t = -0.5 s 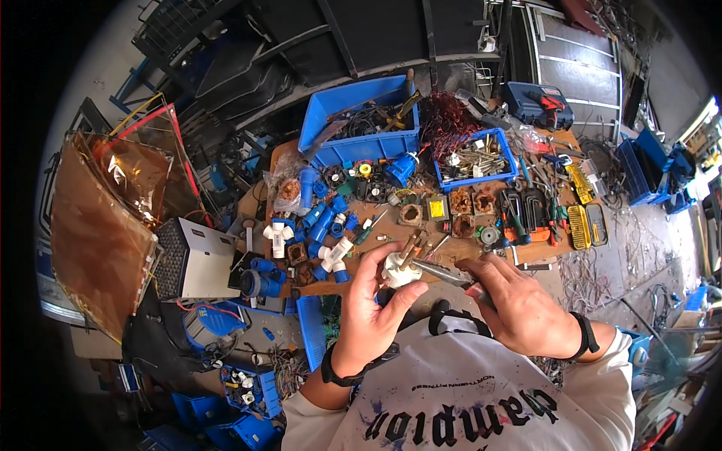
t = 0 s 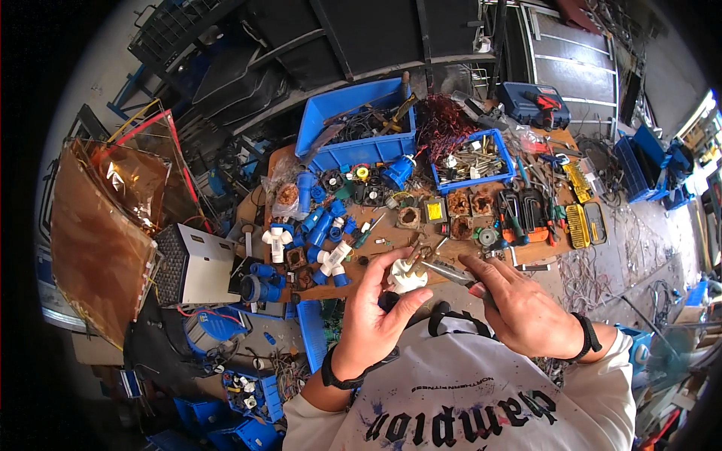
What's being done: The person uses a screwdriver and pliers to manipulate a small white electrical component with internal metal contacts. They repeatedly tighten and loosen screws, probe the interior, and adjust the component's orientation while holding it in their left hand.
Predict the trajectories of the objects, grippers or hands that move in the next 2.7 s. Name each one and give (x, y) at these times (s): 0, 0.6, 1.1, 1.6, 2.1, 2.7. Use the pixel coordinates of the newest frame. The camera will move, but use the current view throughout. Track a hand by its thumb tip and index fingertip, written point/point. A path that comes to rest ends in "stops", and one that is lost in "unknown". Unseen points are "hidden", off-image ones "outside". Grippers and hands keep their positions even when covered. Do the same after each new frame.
white plug insert with brass pins: (407, 274) (403, 285) (404, 287) (407, 293) stops
metal pliers with red handles: (463, 277) (453, 283) (458, 286) (461, 293) stops
left hand: (423, 290)/(404, 251) (428, 288)/(416, 273) (433, 295)/(418, 272) (442, 307)/(417, 276) stops
right hand: (484, 306)/(470, 261) (476, 303)/(470, 268) (479, 301)/(472, 269) (475, 303)/(471, 281) stops

